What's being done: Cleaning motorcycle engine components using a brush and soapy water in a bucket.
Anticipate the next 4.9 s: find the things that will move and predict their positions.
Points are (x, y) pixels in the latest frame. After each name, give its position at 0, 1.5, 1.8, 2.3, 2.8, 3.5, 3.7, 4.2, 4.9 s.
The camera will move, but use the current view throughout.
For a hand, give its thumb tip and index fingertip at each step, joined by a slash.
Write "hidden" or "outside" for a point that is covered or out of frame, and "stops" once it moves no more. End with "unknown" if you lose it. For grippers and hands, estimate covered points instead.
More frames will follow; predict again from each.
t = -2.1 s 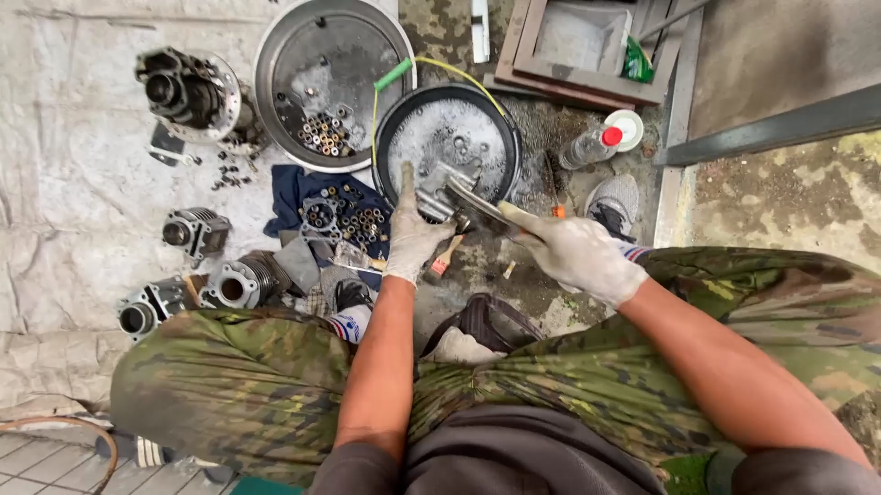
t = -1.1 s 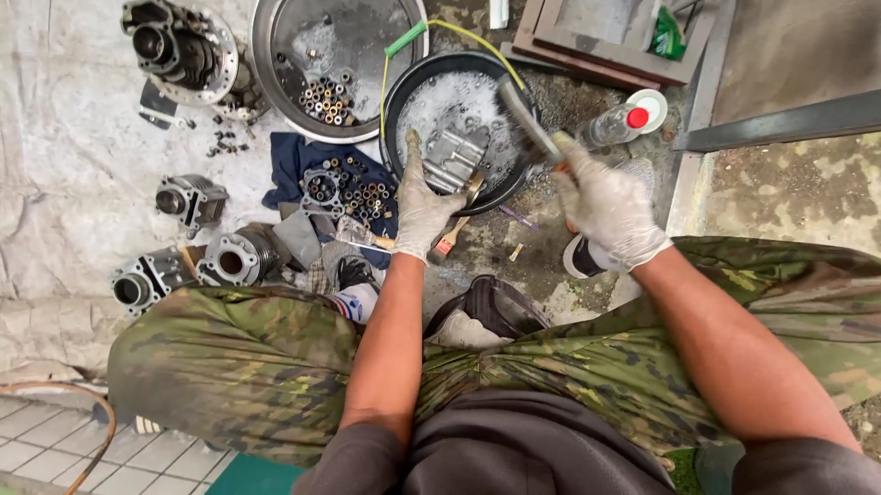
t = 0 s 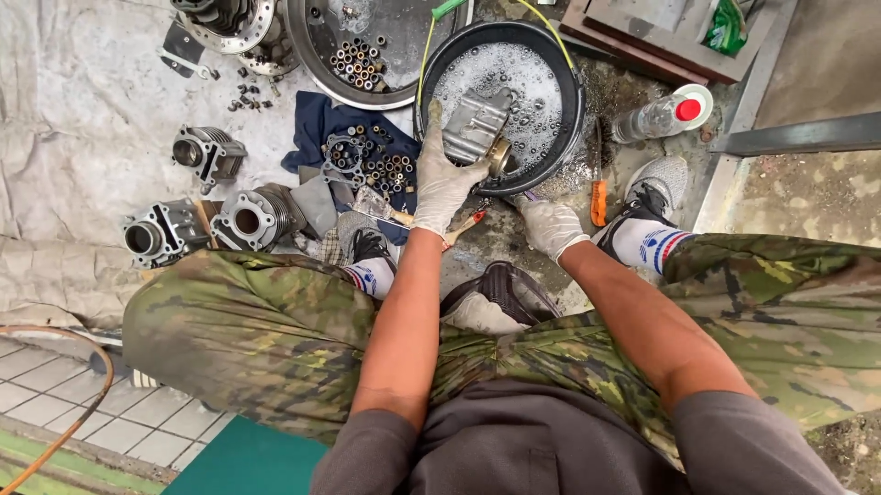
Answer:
finned aluminium engine cylinder block: (479, 132) (506, 138) (502, 142) (495, 129) (504, 125) (500, 125) (501, 127) (508, 116) (499, 125)
wire brush with orange handle: hidden (652, 191) (590, 178) (535, 133) (547, 143) (584, 150) (546, 143) (626, 96) (585, 126)
left hand: (455, 107)/(457, 112) (524, 169)/(473, 113) (521, 175)/(480, 125) (518, 154)/(484, 110) (521, 154)/(483, 104) (497, 118)/(481, 106) (517, 157)/(484, 110) (521, 148)/(494, 117) (523, 152)/(483, 109)
right hand: (533, 222)/(526, 212) (668, 218)/(662, 183) (605, 215)/(601, 177) (567, 170)/(553, 137) (585, 184)/(565, 150) (604, 189)/(597, 160) (583, 177)/(573, 151) (658, 150)/(656, 103) (618, 166)/(615, 156)

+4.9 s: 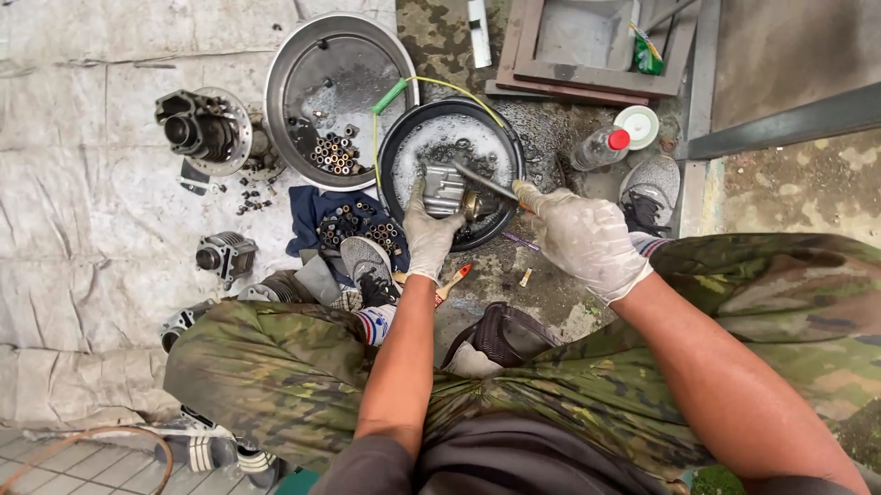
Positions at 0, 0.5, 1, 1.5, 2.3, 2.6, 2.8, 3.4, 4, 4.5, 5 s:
finned aluminium engine cylinder block: (447, 191) (439, 194) (439, 198) (454, 203) (453, 206) (453, 204) (462, 208) (456, 207) (460, 216) (445, 208) (442, 216)
wire brush with orange handle: (501, 190) (499, 197) (502, 196) (485, 212) (497, 203) (502, 220) (482, 196) (497, 193) (495, 199) (494, 198) (469, 214)
left hand: (473, 210)/(431, 180) (470, 208)/(427, 185) (465, 203)/(422, 183) (467, 227)/(428, 193) (462, 240)/(433, 193) (467, 241)/(437, 197) (470, 241)/(443, 191) (459, 239)/(441, 189) (428, 218)/(422, 208) (434, 217)/(415, 199) (424, 203)/(425, 203)
right hand: (538, 219)/(537, 209) (526, 234)/(514, 205) (528, 229)/(523, 200) (521, 246)/(505, 217) (525, 239)/(519, 208) (538, 258)/(526, 223) (509, 231)/(497, 203) (521, 229)/(518, 197) (514, 233)/(512, 203) (517, 234)/(515, 207) (499, 255)/(489, 221)

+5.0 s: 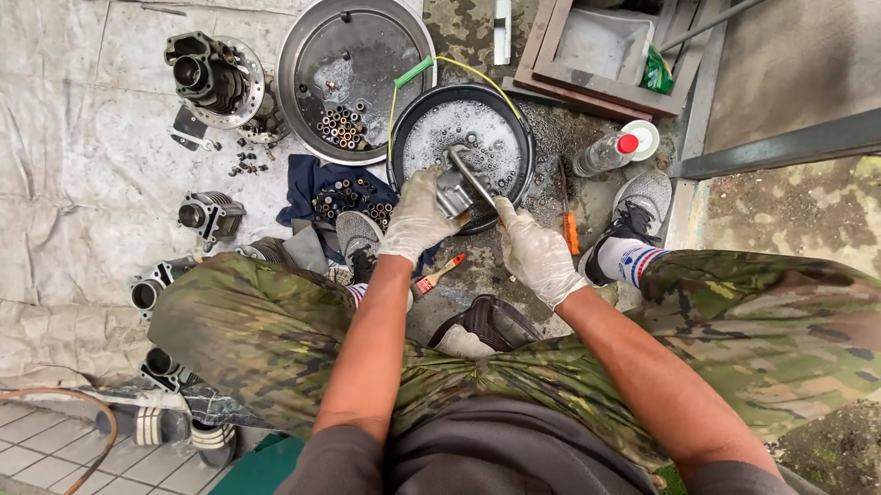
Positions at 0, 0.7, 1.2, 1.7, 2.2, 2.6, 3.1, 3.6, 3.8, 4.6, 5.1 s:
finned aluminium engine cylinder block: (456, 193) (432, 207) (444, 214) (445, 213) (446, 210) (441, 216) (446, 208) (453, 210) (451, 206) (446, 199) (455, 198)
wire brush with orange handle: (483, 193) (474, 206) (472, 220) (477, 225) (476, 215) (483, 226) (466, 214) (470, 219) (462, 214) (477, 219) (478, 216)
left hand: (441, 176)/(439, 178) (435, 237)/(414, 190) (441, 246)/(416, 206) (444, 241)/(417, 207) (456, 235)/(420, 189) (444, 246)/(415, 205) (452, 229)/(424, 191) (451, 237)/(431, 195) (451, 238)/(428, 194) (454, 224)/(421, 184) (462, 228)/(435, 185)
right hand: (508, 236)/(501, 203) (498, 246)/(495, 218) (499, 263)/(490, 229) (509, 261)/(502, 231) (500, 262)/(497, 230) (507, 271)/(502, 236) (486, 256)/(480, 222) (491, 260)/(484, 226) (478, 256)/(473, 223) (500, 258)/(493, 226) (497, 254)/(494, 235)

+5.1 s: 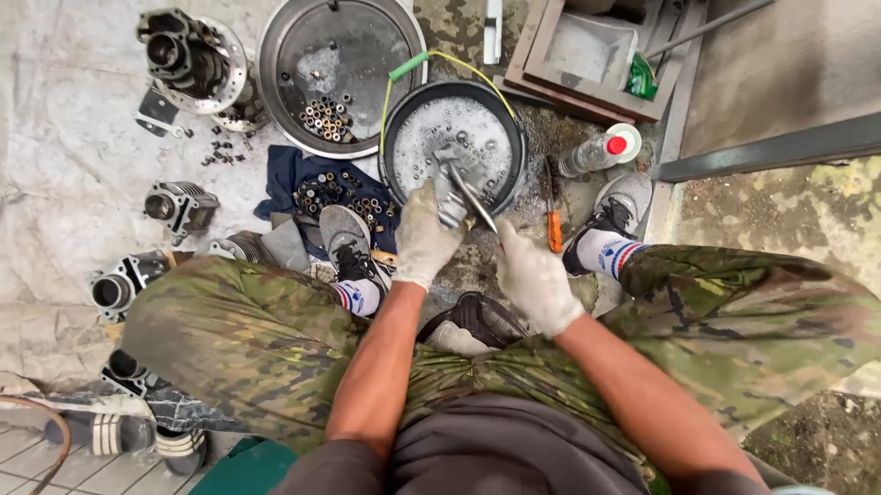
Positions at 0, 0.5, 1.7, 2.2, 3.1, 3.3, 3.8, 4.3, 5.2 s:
wire brush with orange handle: (482, 212) (461, 185) (483, 211) (479, 202) (468, 198) (478, 197) (456, 187) (495, 217) (484, 228)
right hand: (500, 250)/(498, 232) (477, 225)/(471, 204) (508, 258)/(500, 232) (503, 252)/(495, 224) (486, 242)/(482, 213) (492, 240)/(490, 216) (476, 225)/(470, 195) (527, 271)/(521, 239) (506, 269)/(494, 231)

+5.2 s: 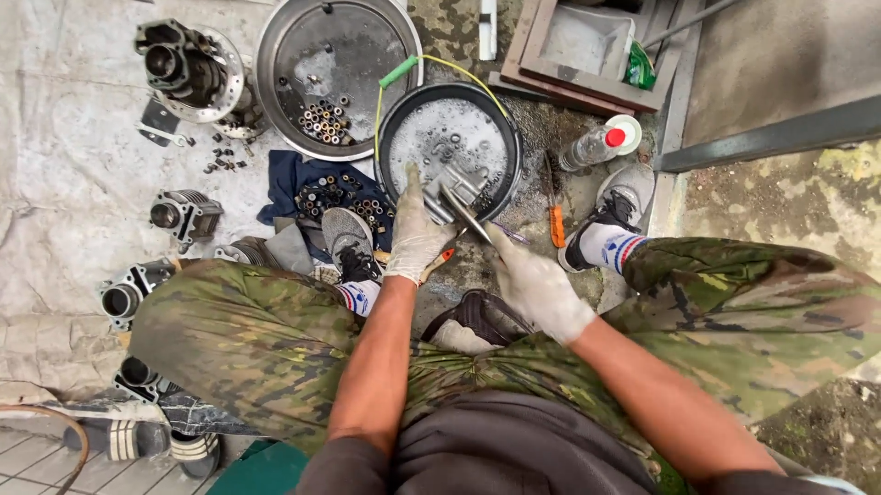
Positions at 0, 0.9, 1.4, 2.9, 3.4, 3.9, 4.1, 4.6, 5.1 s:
finned aluminium engine cylinder block: (450, 194) (465, 166) (466, 172) (439, 175) (453, 175) (459, 178) (466, 190) (465, 189) (487, 157)
wire brush with orange handle: (478, 227) (567, 142) (575, 132) (493, 155) (504, 144) (492, 151) (487, 157) (487, 167) (510, 127)
left hand: (451, 225)/(415, 172) (479, 181)/(440, 141) (483, 196)/(458, 171) (469, 191)/(426, 172) (471, 195)/(439, 172) (477, 216)/(439, 175) (481, 225)/(445, 178) (481, 222)/(438, 177) (481, 180)/(455, 138)
right hand: (501, 267)/(488, 230) (587, 189)/(578, 150) (608, 189)/(610, 164) (481, 172)/(491, 180) (490, 154)/(497, 168) (484, 158)/(488, 171) (476, 170)/(486, 181) (475, 195)/(490, 183) (488, 166)/(510, 135)

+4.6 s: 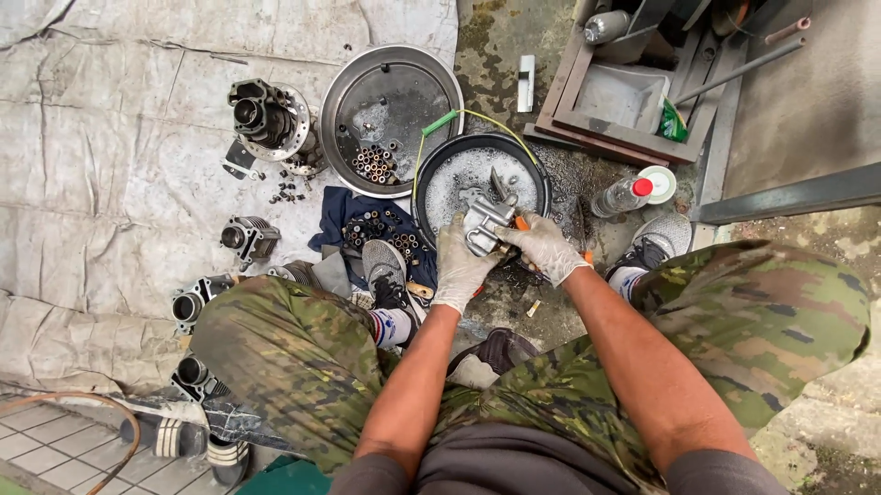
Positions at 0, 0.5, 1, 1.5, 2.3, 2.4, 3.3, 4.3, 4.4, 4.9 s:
finned aluminium engine cylinder block: (489, 226) (509, 197) (479, 198) (466, 211) (458, 251) (457, 251) (457, 243) (466, 240) stops
wire brush with orange handle: (511, 206) (531, 170) (521, 167) (538, 171) (535, 201) (533, 212) (507, 236) (516, 229) stops
left hand: (503, 257)/(464, 213) (502, 218)/(478, 178) (484, 219)/(447, 182) (452, 208)/(437, 210) (441, 245)/(431, 247) (438, 245)/(431, 247) (443, 236)/(423, 237) (451, 248)/(433, 245) (449, 250)/(429, 245) (456, 265)/(453, 221)
right hand: (498, 232)/(514, 221) (509, 205)/(533, 178) (521, 183)/(529, 172) (537, 202)/(555, 182) (545, 221)/(545, 214) (535, 241)/(541, 226) (525, 242)/(529, 236) (512, 250)/(519, 237) stops

